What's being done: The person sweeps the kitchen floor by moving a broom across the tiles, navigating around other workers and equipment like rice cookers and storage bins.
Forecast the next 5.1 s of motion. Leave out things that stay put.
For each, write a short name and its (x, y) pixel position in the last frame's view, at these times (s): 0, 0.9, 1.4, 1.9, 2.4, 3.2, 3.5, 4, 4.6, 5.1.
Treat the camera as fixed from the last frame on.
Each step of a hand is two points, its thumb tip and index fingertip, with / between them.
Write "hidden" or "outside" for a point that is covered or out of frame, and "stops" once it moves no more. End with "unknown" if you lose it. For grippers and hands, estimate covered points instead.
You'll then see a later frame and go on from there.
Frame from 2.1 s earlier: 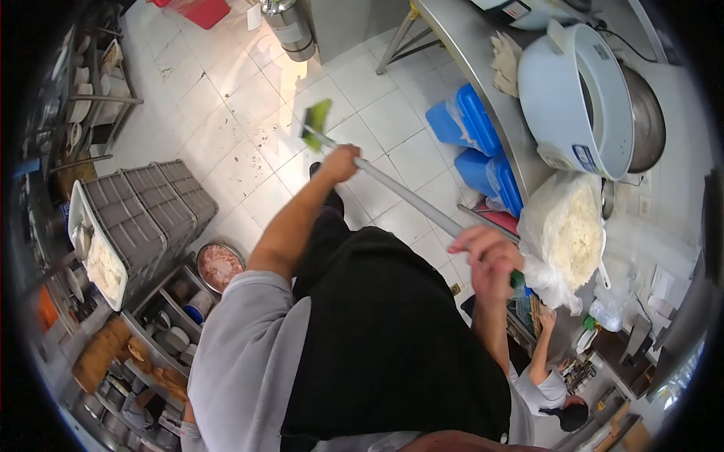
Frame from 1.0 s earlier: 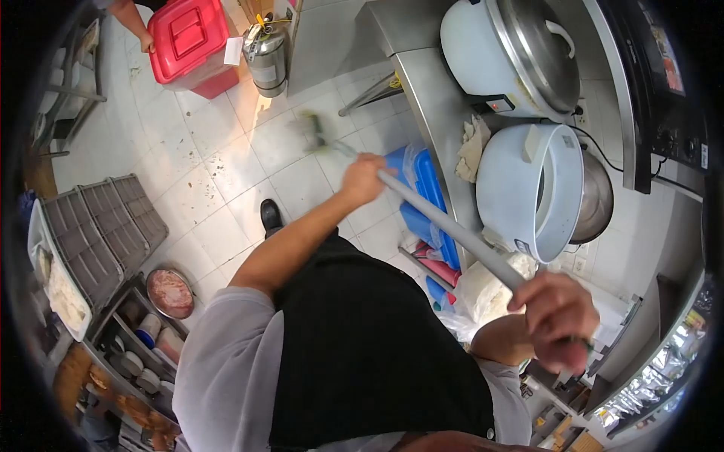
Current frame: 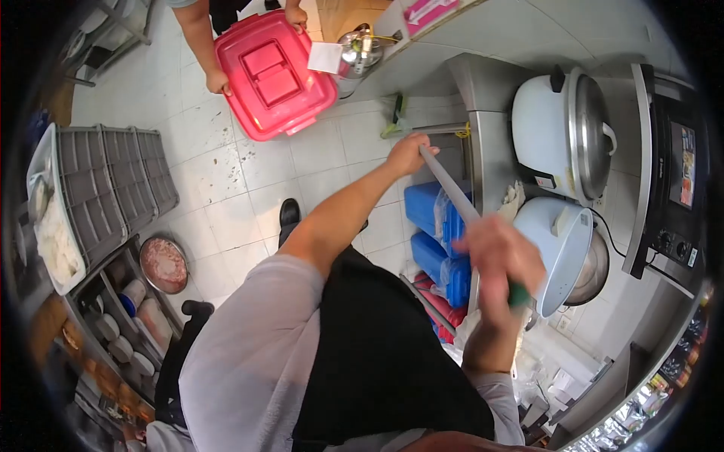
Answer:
green broom with gray handle: (441, 175) (325, 325) (387, 393) outside outside outside (432, 443) (399, 359) (317, 383) (272, 429)
left hand: (432, 148)/(421, 147) (314, 255)/(305, 255) (357, 324)/(346, 324) (305, 345)/(299, 337) (199, 346)/(199, 347) (239, 295)/(234, 296) (256, 296)/(248, 296) (224, 295)/(218, 293) (166, 261)/(161, 257) (222, 301)/(218, 290)
right hand: (475, 309)/(485, 277) outside/(386, 429) outside outside outside outside (487, 451)/(475, 447) (424, 368)/(422, 360) (345, 414)/(341, 407) (285, 433)/(275, 427)

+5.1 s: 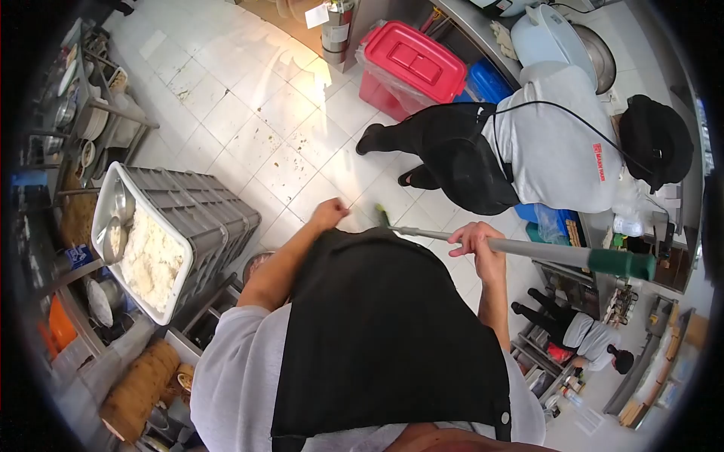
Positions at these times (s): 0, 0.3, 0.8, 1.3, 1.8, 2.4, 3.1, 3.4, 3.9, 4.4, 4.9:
green broom with gray handle: (464, 238) (413, 228) (373, 220) (355, 236) (420, 241) (429, 251) (471, 236) (513, 204) (386, 117) (434, 72) (350, 42)
left hand: (348, 211)/(340, 208) (393, 226)/(389, 214) (345, 207)/(348, 200) (343, 213)/(335, 205) (383, 223)/(380, 217) (387, 234)/(387, 225) (421, 214)/(414, 210) (480, 205)/(472, 201) (367, 127)/(357, 132) (406, 96)/(397, 97) (343, 65)/(337, 69)
right hand: (479, 222)/(465, 240) (460, 236)/(446, 247) (431, 295)/(448, 287) (405, 338)/(426, 315) (484, 285)/(488, 284) (496, 303)/(503, 295) (556, 287)/(554, 279) (617, 274)/(604, 250) (443, 109)/(455, 102) (560, 61)/(545, 61) (406, 2)/(421, 3)

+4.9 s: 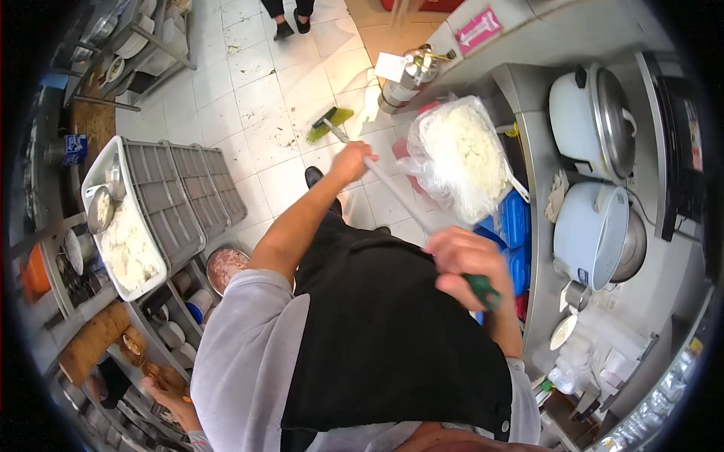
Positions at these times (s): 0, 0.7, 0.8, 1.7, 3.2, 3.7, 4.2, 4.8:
green broom with gray handle: (387, 181) (352, 70) (346, 77) (311, 42) (233, 71) (199, 74) (147, 61) (130, 92)
left hand: (378, 161)/(370, 159) (363, 87)/(358, 86) (358, 109)/(353, 102) (320, 58)/(315, 68) (261, 85)/(259, 97) (232, 83)/(229, 90) (188, 284)/(197, 272) (157, 268)/(164, 276)
right hand: (441, 288)/(464, 276) (414, 73)/(424, 81) (601, 58)/(521, 40) outside outside outside/(185, 11) outside unknown

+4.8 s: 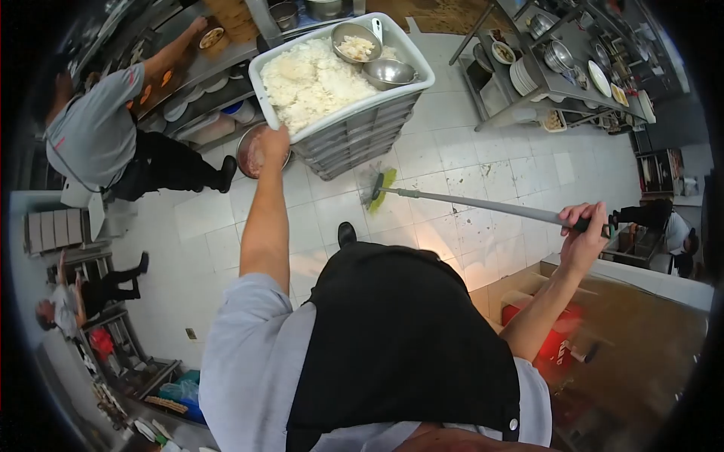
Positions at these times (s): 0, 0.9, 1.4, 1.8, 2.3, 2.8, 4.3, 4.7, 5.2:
green broom with gray handle: (475, 203) (568, 131) (548, 98) (456, 49) (459, 53) (425, 88) (472, 129) (563, 168) (560, 214)
white rice tub on stacked gray crates: (339, 84) (319, 165) (298, 248) (303, 245) (287, 245) stops
left hand: (285, 123)/(275, 125) (274, 253)/(258, 243) (226, 299)/(228, 297) (224, 294)/(224, 307) (383, 118)/(376, 105) (408, 99)/(401, 103) (442, 137)/(436, 139) (537, 174)/(529, 172) (521, 213)/(513, 215)
right hand: (603, 200)/(586, 212) (632, 108)/(620, 117) (652, 102)/(628, 105) (578, 45)/(557, 53) (527, 32)/(538, 55) (470, 67)/(483, 73) (559, 130)/(563, 140) (628, 189)/(630, 194) (625, 232)/(626, 232)

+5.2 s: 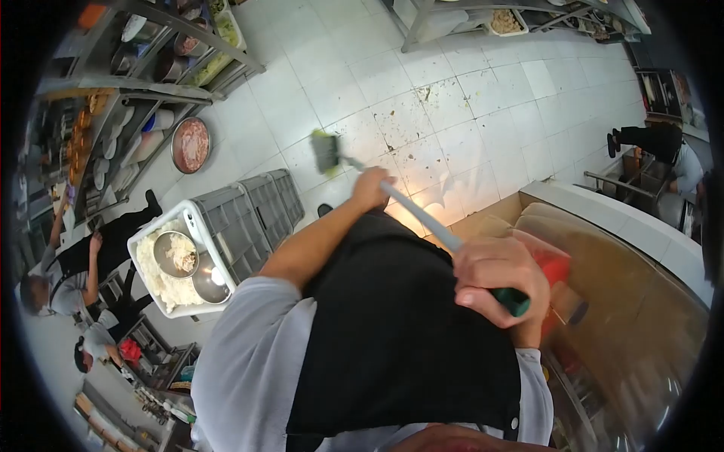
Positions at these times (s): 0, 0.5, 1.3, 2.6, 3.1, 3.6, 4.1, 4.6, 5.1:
green broom with gray handle: (402, 200) (404, 202) (251, 247) (282, 309) (298, 325) (274, 343) (385, 245) (428, 294) (455, 241)
white rice tub on stacked gray crates: (191, 255) (191, 255) (194, 253) (188, 207) (183, 191) (190, 184) stops
left hand: (394, 178)/(383, 182) (349, 236)/(346, 222) (209, 294)/(213, 291) (206, 248)/(208, 244) (205, 224)/(209, 221) (314, 236)/(310, 211) (381, 202)/(379, 199) (414, 260)/(407, 254) (455, 222)/(449, 217)
right hand: (457, 295)/(469, 289) (582, 336)/(558, 275) (188, 184)/(220, 193) (247, 278)/(274, 271) (311, 332)/(320, 320) (310, 436)/(320, 411) (399, 310)/(399, 313) (463, 388)/(462, 374) (433, 314)/(443, 323)

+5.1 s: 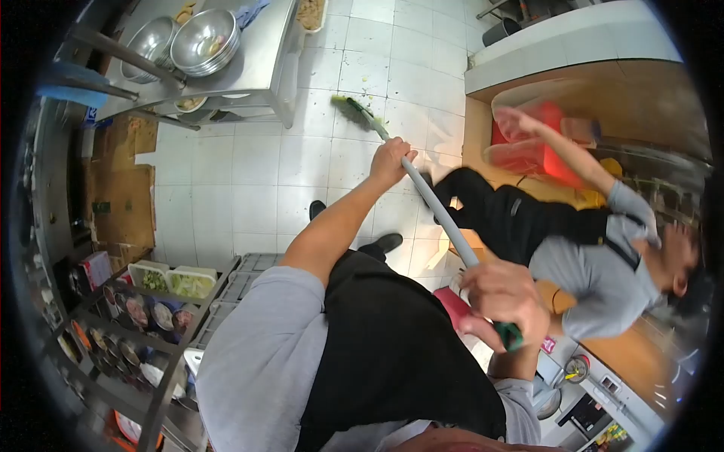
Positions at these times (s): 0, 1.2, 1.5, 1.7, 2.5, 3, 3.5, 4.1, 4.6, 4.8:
green broom with gray handle: (421, 184) (473, 385) (476, 308) (485, 260) (507, 265) (553, 289) (580, 161) (583, 124) (596, 136) (574, 156)
left hand: (415, 154)/(405, 158) (441, 351)/(443, 344) (443, 274)/(444, 269) (452, 224)/(453, 221) (476, 231)/(473, 224) (515, 277)/(515, 273) (545, 160)/(538, 154) (545, 118)/(540, 114) (557, 128)/(549, 124) (521, 152)/(513, 153)
right hand: (462, 330)/(493, 317) outside (524, 392)/(510, 390) (533, 355)/(518, 356) (550, 340)/(537, 345) (608, 338)/(593, 345) (648, 212)/(638, 224) (651, 163)/(641, 173) (667, 193)/(656, 190) (650, 173)/(641, 177)

